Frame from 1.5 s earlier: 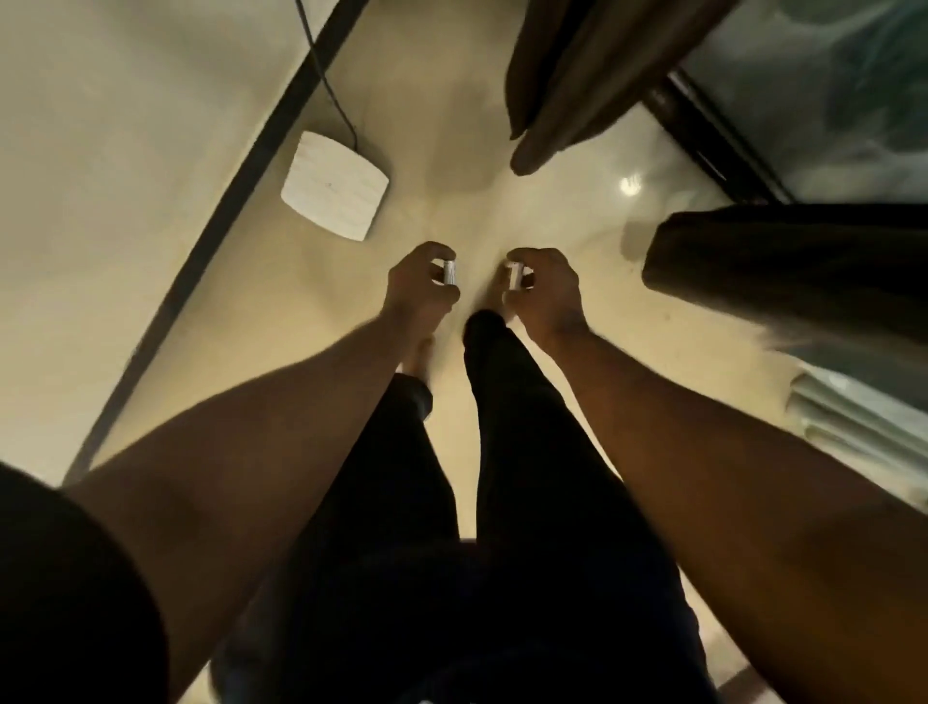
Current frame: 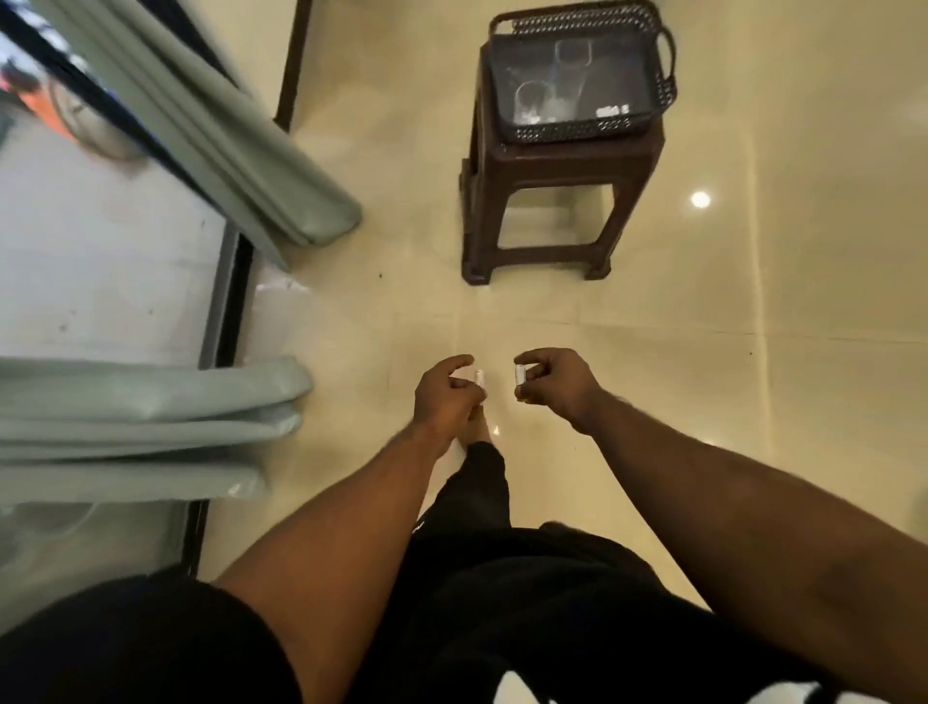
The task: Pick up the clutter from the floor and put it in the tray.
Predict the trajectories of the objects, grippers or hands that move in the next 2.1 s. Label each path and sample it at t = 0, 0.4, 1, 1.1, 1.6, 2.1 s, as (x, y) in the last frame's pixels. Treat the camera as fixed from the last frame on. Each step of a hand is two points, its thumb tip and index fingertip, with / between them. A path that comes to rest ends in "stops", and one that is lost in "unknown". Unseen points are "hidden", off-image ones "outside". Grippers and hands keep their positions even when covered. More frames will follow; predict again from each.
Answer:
small white battery: (480, 380) (549, 210) (622, 55) (618, 65) (602, 107) (602, 102)
small white battery: (519, 375) (577, 213) (653, 69) (653, 69) (638, 93) (635, 102)
left hand: (481, 396)/(477, 365) (555, 225)/(550, 205) (624, 59)/(621, 59) (618, 66)/(618, 70) (593, 103)/(595, 108) (596, 98)/(595, 104)
right hand: (522, 400)/(518, 367) (577, 231)/(571, 206) (657, 78)/(652, 65) (653, 74)/(650, 64) (649, 86)/(639, 91) (644, 93)/(635, 101)

